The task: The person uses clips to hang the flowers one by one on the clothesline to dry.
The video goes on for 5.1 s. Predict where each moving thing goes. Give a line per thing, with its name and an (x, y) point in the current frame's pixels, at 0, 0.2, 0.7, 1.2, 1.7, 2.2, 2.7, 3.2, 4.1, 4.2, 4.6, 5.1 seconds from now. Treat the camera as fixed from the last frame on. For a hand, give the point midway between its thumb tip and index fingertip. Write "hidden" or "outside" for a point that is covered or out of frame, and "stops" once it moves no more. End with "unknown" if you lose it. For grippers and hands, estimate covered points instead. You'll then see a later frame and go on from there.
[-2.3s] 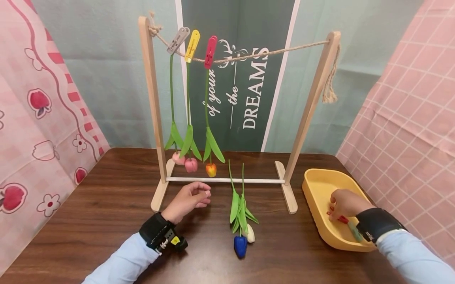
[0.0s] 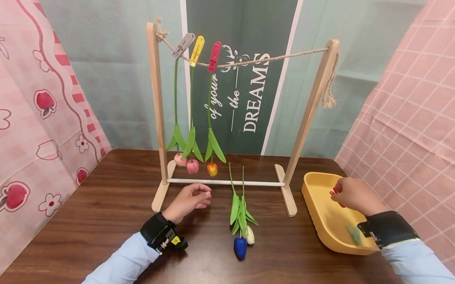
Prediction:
red clothespin: (336, 195) (334, 191) (327, 181) (315, 179) (302, 181) (290, 178) (280, 178) (275, 176) stops
left hand: (212, 195) (212, 195) (212, 194) (212, 194) (211, 193) (210, 193) (210, 193) (211, 193) (230, 193) (231, 192) (237, 192) (241, 196)
right hand: (341, 200) (341, 195) (331, 187) (319, 180) (307, 181) (294, 179) (284, 179) (278, 177) (273, 176) stops

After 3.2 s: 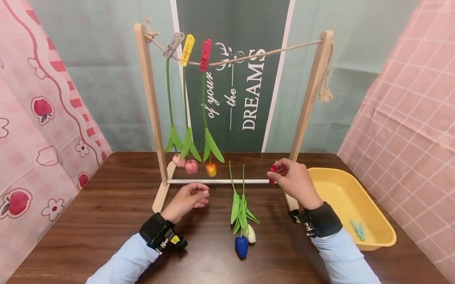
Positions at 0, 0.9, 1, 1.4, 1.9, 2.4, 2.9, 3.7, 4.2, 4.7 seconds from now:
blue tulip: (236, 211) (236, 211) (236, 211) (236, 211) (236, 211) (236, 211) (240, 210) (241, 211) (238, 207) (232, 193)
left hand: (210, 193) (229, 192) (231, 191) (237, 191) (241, 194) (237, 188) (247, 186) (253, 195) (248, 188) (241, 178)

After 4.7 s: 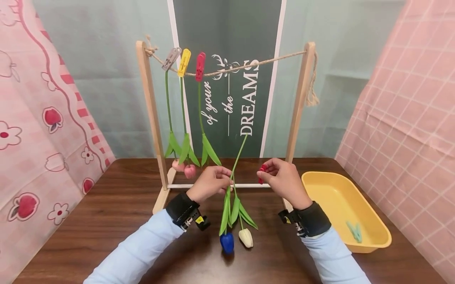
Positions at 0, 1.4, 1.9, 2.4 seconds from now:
red clothespin: (262, 174) (253, 112) (246, 85) hidden
blue tulip: (228, 195) (224, 156) (223, 145) hidden
left hand: (237, 181) (229, 149) (227, 139) unknown
right hand: (266, 174) (259, 107) (250, 78) unknown

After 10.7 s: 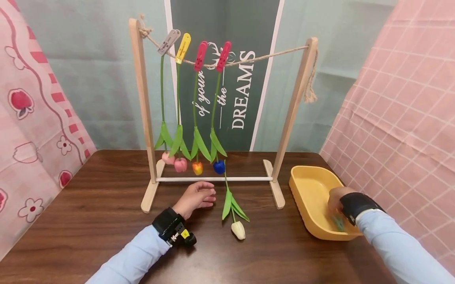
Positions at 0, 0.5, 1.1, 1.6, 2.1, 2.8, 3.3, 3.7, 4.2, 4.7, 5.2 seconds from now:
teal clothespin: (338, 222) (338, 222) (338, 221) (329, 206) (316, 186) (287, 180) (273, 179) (269, 176) stops
left hand: (217, 191) (217, 192) (217, 192) (219, 190) (223, 188) (227, 186) (231, 187) (232, 187) (236, 190) (238, 188) (245, 186)
right hand: (343, 216) (342, 218) (343, 215) (331, 202) (319, 183) (292, 175) (279, 174) (274, 172) (272, 171) (275, 170) (276, 168)

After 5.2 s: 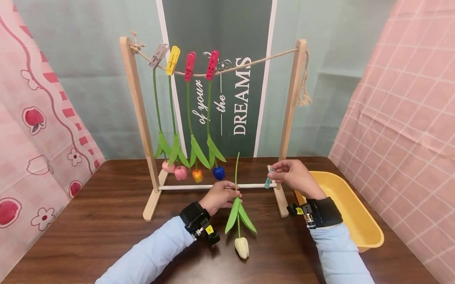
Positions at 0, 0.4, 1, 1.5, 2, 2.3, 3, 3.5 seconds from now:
teal clothespin: (269, 179) (270, 176) (269, 172) (270, 162) (268, 135) (266, 123) (258, 94) (250, 64)
white tulip: (237, 203) (239, 198) (237, 186) (237, 172) (236, 154) (235, 148) (232, 139) (233, 138)
left hand: (244, 193) (247, 190) (246, 179) (246, 166) (245, 150) (244, 143) (242, 133) (242, 132)
right hand: (275, 174) (277, 171) (277, 167) (278, 157) (277, 129) (275, 117) (270, 83) (259, 51)

